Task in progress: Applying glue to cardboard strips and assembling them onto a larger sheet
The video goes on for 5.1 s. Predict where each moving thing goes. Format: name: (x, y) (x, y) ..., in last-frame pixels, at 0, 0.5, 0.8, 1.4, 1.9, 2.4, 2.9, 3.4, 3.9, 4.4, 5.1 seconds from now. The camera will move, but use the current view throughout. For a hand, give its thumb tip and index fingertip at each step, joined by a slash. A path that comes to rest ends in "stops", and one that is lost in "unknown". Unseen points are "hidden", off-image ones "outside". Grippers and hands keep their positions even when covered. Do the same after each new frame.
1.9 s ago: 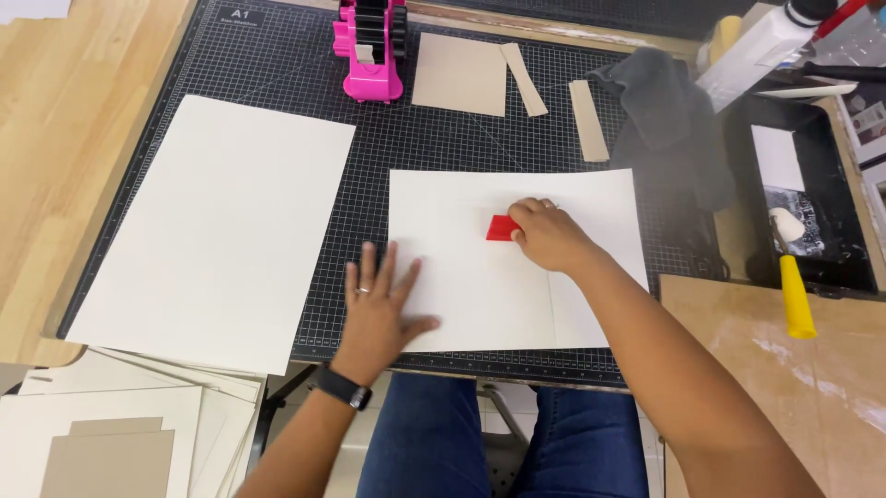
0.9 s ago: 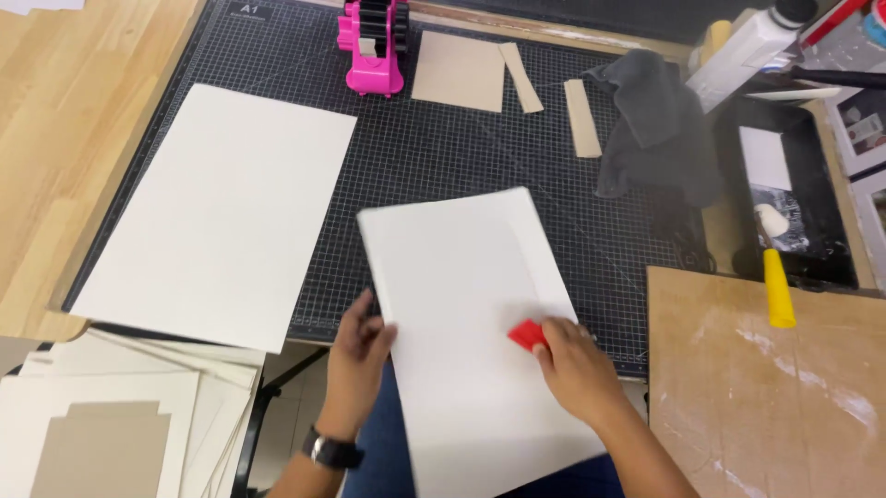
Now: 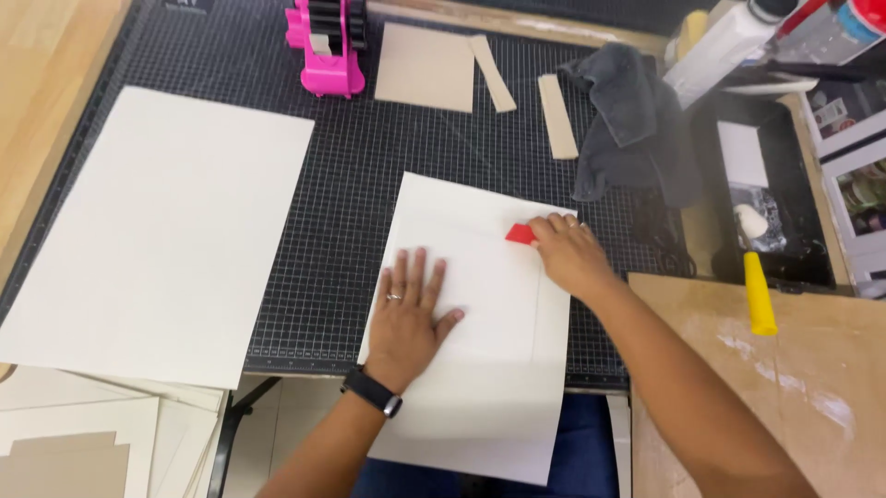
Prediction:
red plastic squeegee: (523, 234) (429, 214) (420, 206) (399, 212) (395, 212) (535, 308) (527, 323) (526, 309) (522, 289) (511, 263) (450, 289)
left hand: (463, 314)/(442, 262) (456, 310)/(433, 262) (445, 317)/(428, 270) (426, 344)/(412, 300) (422, 345)/(413, 301) (460, 372)/(462, 324) (488, 411)/(491, 363) (487, 419)/(490, 369) (488, 421)/(490, 371) (484, 422)/(486, 374) (448, 418)/(444, 367)
right hand: (540, 245)/(534, 235) (444, 223)/(443, 217) (434, 218)/(435, 204) (405, 244)/(413, 219) (399, 238)/(409, 220) (558, 322)/(533, 304) (553, 340)/(538, 324) (552, 324)/(541, 314) (545, 298)/(532, 292) (539, 277)/(523, 266) (475, 300)/(456, 286)

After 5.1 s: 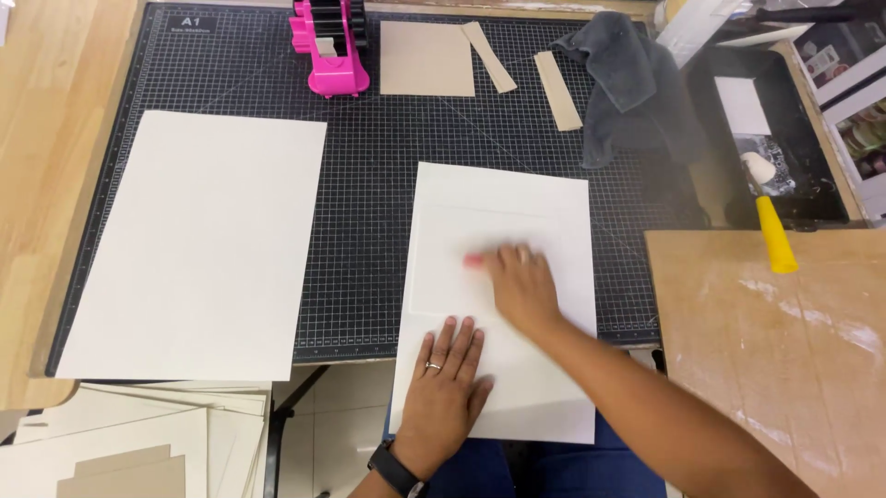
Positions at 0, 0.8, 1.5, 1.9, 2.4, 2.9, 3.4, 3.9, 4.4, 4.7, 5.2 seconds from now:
red plastic squeegee: (476, 260) (431, 299) (413, 266) (611, 225) (621, 247) stops
white sheet with cardboard panel: (498, 293) (498, 293) (498, 293) (505, 289) (487, 300) (449, 338) (467, 147) (442, 254) (435, 245) stops
narrow cardboard strip: (556, 90) (556, 90) (556, 90) (556, 90) (556, 90) (556, 90) (554, 88) (551, 85) (564, 70) (572, 138) (684, 343)
left hand: (491, 379)/(482, 331) (464, 378)/(453, 336) (458, 381)/(452, 341) (436, 372)/(435, 345) (351, 385)/(352, 379) (389, 354)/(388, 341) (418, 252)/(435, 212) (449, 315)/(465, 301) (467, 326)/(461, 301) (528, 267)/(520, 247) (693, 369)/(692, 350)
right hand: (500, 269)/(480, 258) (460, 316)/(446, 297) (440, 278)/(426, 264) (614, 239)/(632, 210) (503, 239)/(510, 210) (527, 249)/(535, 219) (621, 201)/(634, 183) (557, 116)/(571, 99) (574, 98)/(583, 92) (591, 194)/(584, 175) (686, 401)/(679, 368)

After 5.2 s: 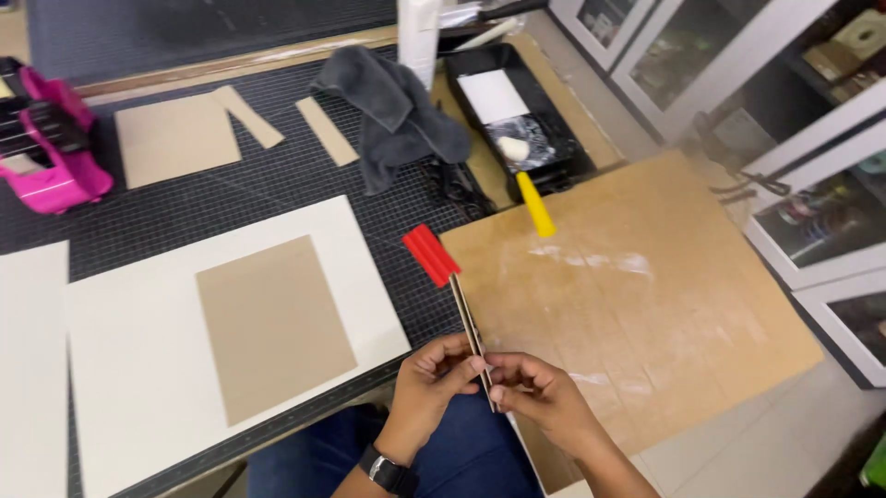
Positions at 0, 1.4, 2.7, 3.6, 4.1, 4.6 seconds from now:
narrow cardboard strip: (469, 342) (571, 322) stops
narrow cardboard strip: (476, 342) (582, 324) (589, 332) stops
glue roller with yellow handle: (526, 185) (526, 185) (517, 122) (551, 134) (556, 146) (557, 141)
left hand: (481, 364)/(482, 343) (575, 333)/(566, 305) (529, 224)/(538, 196) (526, 226)/(535, 207) (525, 230)/(533, 215) (525, 231)/(533, 218)
right hand: (492, 393)/(484, 361) (592, 364)/(598, 346) (516, 131)/(516, 119) (555, 142)/(549, 133) (558, 154)/(558, 148) (559, 149)/(557, 142)

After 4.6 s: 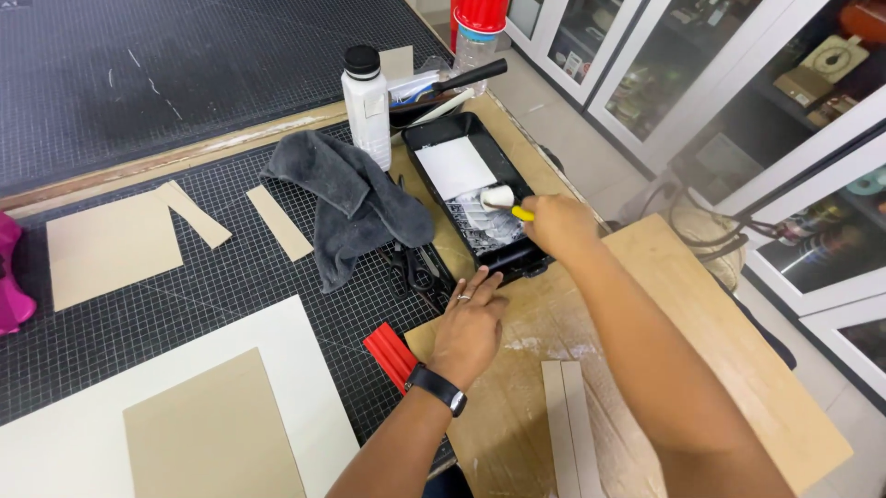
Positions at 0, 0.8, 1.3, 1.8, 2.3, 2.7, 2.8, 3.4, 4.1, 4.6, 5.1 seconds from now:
glue roller with yellow handle: (526, 214) (525, 216) (622, 376) (591, 420) (586, 412) (588, 427) (596, 449) (604, 436) (616, 476) outside (609, 459)
left hand: (499, 319)/(506, 303) (496, 321)/(504, 307) (542, 448)/(561, 429) outside outside outside outside outside outside outside outside
right hand: (529, 226)/(526, 216) (528, 226)/(523, 214) (628, 400)/(631, 363) (598, 442)/(600, 416) (594, 435)/(593, 413) (602, 446)/(601, 433) (617, 471)/(608, 459) (627, 448)/(612, 433) outside/(632, 493) outside (636, 489)/(622, 468)

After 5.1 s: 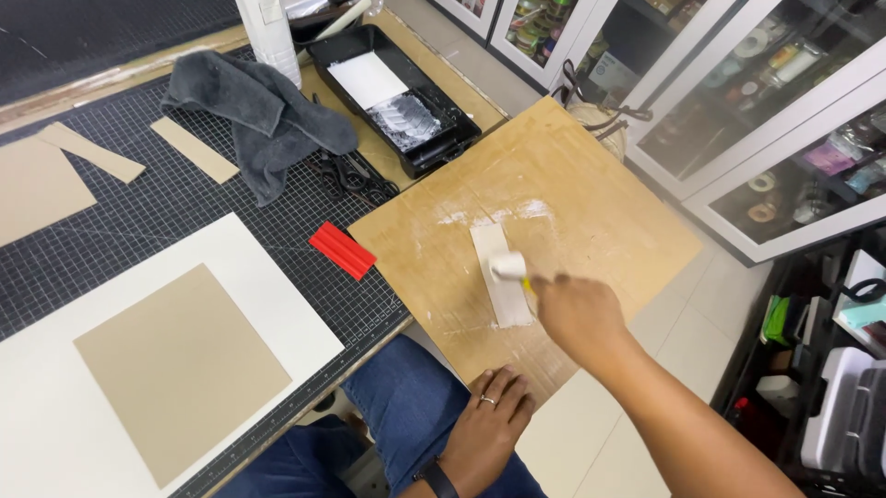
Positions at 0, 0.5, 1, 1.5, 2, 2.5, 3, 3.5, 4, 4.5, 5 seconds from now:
glue roller with yellow handle: (532, 284) (521, 280) (525, 307) (533, 332) (527, 320) (514, 246) (537, 238) (430, 155) stops
left hand: (523, 417)/(529, 399) (524, 416)/(529, 399) (523, 418)/(530, 398) (523, 417)/(529, 399) (523, 416)/(528, 400) (524, 417)/(530, 402) (526, 419)/(529, 401) (526, 449)/(520, 409) (474, 287)/(488, 269) (473, 285)/(491, 268) (493, 313)/(481, 282)
right hand: (553, 298)/(543, 289) (548, 290)/(536, 291) (549, 323)/(540, 317) (561, 347)/(547, 342) (555, 338)/(540, 327) (531, 262)/(526, 254) (547, 254)/(539, 230) (433, 166)/(440, 148) (529, 358)/(522, 344) (532, 329)/(528, 316) (526, 294)/(529, 276)

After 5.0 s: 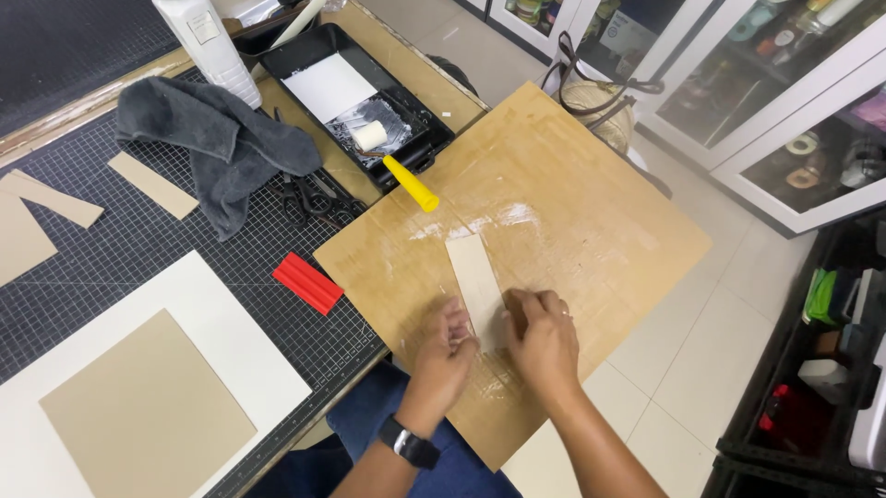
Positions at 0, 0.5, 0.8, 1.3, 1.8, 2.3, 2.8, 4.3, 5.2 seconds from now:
narrow cardboard strip: (469, 293) (470, 295) (474, 297) (477, 297) (466, 299) (376, 364) (253, 353) (236, 349) (241, 346)
left hand: (471, 339)/(459, 303) (475, 336)/(446, 300) (470, 330)/(442, 291) (480, 325)/(450, 295) (460, 336)/(430, 303) (358, 420)/(331, 360) (182, 418)/(172, 386) (200, 363)/(195, 337) (206, 362)/(200, 336)
right hand: (508, 316)/(512, 294) (506, 318)/(506, 306) (507, 316)/(503, 308) (510, 316)/(500, 305) (526, 313)/(525, 315) (380, 373)/(378, 368) (226, 375)/(234, 341) (214, 366)/(213, 338) (221, 366)/(219, 338)

